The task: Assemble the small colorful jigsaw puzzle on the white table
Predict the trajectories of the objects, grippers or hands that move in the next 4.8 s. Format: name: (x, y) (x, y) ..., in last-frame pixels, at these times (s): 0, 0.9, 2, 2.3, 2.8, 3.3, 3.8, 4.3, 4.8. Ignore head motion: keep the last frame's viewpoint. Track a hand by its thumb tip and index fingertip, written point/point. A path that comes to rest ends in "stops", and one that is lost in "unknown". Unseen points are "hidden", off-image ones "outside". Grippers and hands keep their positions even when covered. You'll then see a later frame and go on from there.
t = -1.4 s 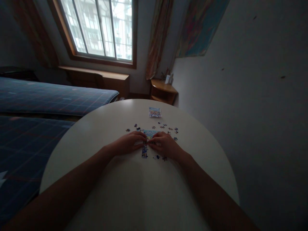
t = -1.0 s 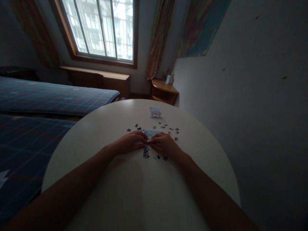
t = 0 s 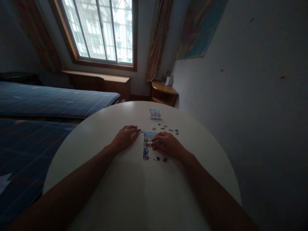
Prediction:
light patterned puzzle piece: (166, 126) (166, 126) (166, 126) (166, 126) (166, 126) (166, 126) (163, 128) (165, 131) (158, 147)
left hand: (137, 134)/(139, 130) (136, 141)/(136, 143) (135, 143)/(135, 143) (128, 135)/(128, 134) (130, 134)/(129, 130) (133, 133)/(132, 126) stops
right hand: (154, 143)/(152, 142) (159, 141)/(158, 140) (165, 138)/(164, 139) (177, 134)/(176, 134) (180, 133)/(179, 130) (168, 127)/(168, 126) (164, 127)/(165, 126) (166, 133)/(163, 129) (158, 146)/(159, 146)

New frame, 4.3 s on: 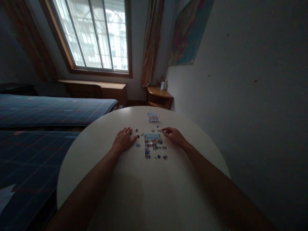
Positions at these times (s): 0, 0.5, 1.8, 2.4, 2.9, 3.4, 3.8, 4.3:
light patterned puzzle piece: (163, 132) (158, 145) (155, 149) (155, 148) hidden hidden hidden hidden
left hand: (135, 136)/(133, 130) (135, 136)/(133, 130) (135, 136)/(132, 130) (135, 135)/(133, 130) (154, 155)/(161, 147) (152, 159)/(160, 151) stops
right hand: (164, 133)/(161, 130) (158, 145)/(159, 146) (156, 150)/(155, 149) (162, 148)/(158, 146) (166, 149)/(165, 147) (167, 149)/(166, 148) (166, 148)/(164, 147) (164, 147)/(163, 146)

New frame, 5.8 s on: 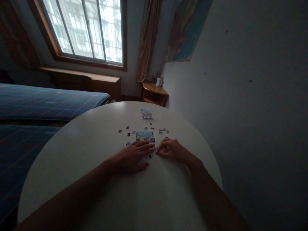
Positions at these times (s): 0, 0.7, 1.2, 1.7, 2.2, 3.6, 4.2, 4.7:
pale puzzle piece: (134, 132) (134, 132) (134, 132) (134, 132) (134, 132) hidden (129, 136) (130, 137)
left hand: (147, 165)/(156, 151) (148, 166)/(158, 153) (148, 165)/(158, 153) (148, 163)/(157, 153) (148, 163)/(157, 153) (133, 137)/(135, 136) (127, 136)/(129, 135) (127, 136)/(128, 137)
right hand: (159, 154)/(158, 152) (159, 153)/(157, 152) (159, 153)/(156, 150) (158, 152)/(157, 152) (157, 155)/(156, 149) (164, 145)/(163, 145) stops

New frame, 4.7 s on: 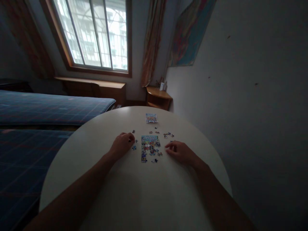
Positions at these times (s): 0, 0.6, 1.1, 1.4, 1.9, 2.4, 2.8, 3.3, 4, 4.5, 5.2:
pale puzzle piece: (136, 141) (146, 144) (155, 148) (161, 153) (161, 156) (162, 158) (163, 158) (165, 159) (163, 158) stops
left hand: (133, 140)/(134, 141) (147, 143)/(146, 144) (154, 149)/(155, 152) (154, 160)/(158, 159) (153, 163)/(157, 158) (154, 165)/(155, 165) (159, 174)/(167, 161) (156, 172)/(164, 159) (152, 169)/(164, 159) (152, 170)/(164, 159) (153, 167)/(158, 165)
right hand: (167, 150)/(165, 148) (163, 153)/(163, 153) (157, 147)/(155, 147) (163, 153)/(162, 153) (162, 157)/(162, 155) (171, 153)/(170, 149) (170, 155)/(169, 153) (167, 161)/(166, 159) (165, 160)/(162, 157) (167, 155)/(165, 153) (177, 143)/(174, 141)

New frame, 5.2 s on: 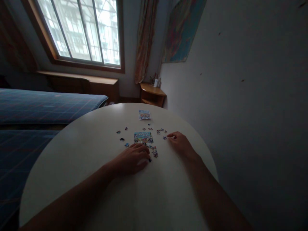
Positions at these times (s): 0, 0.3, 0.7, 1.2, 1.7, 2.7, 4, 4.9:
dark blue puzzle piece: (126, 129) (126, 129) (126, 129) (126, 129) (126, 129) hidden (158, 167) (158, 160)
left hand: (146, 163)/(150, 160) (147, 164)/(149, 165) (132, 141)/(133, 141) (112, 132)/(112, 127) (113, 132)/(112, 129) (132, 151)/(133, 150) (143, 170)/(157, 157) (144, 171)/(159, 158)
right hand: (170, 138)/(167, 137) (170, 138)/(168, 137) (171, 137)/(169, 135) (165, 135)/(164, 132) (168, 136)/(167, 131) (168, 136)/(166, 131) (161, 174)/(162, 167) (159, 161)/(158, 160)

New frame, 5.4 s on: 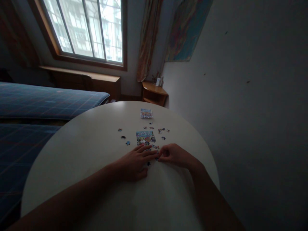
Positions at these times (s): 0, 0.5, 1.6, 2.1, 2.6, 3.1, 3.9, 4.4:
dark blue puzzle piece: (159, 159) (158, 158) (159, 157) (159, 157) (159, 157) (159, 157) (157, 156) (156, 154)
left hand: (144, 170)/(160, 156) (147, 169)/(159, 158) (149, 169)/(160, 156) (148, 168)/(159, 155) (148, 168)/(159, 155) (149, 169)/(159, 155) (148, 165)/(156, 152) (148, 163)/(154, 151)
right hand: (159, 160)/(159, 159) (159, 159)/(160, 159) (160, 146)/(159, 144) (159, 148)/(158, 147) (157, 144)/(155, 143) (157, 144)/(154, 143) (157, 160)/(157, 149) (157, 156)/(156, 147)

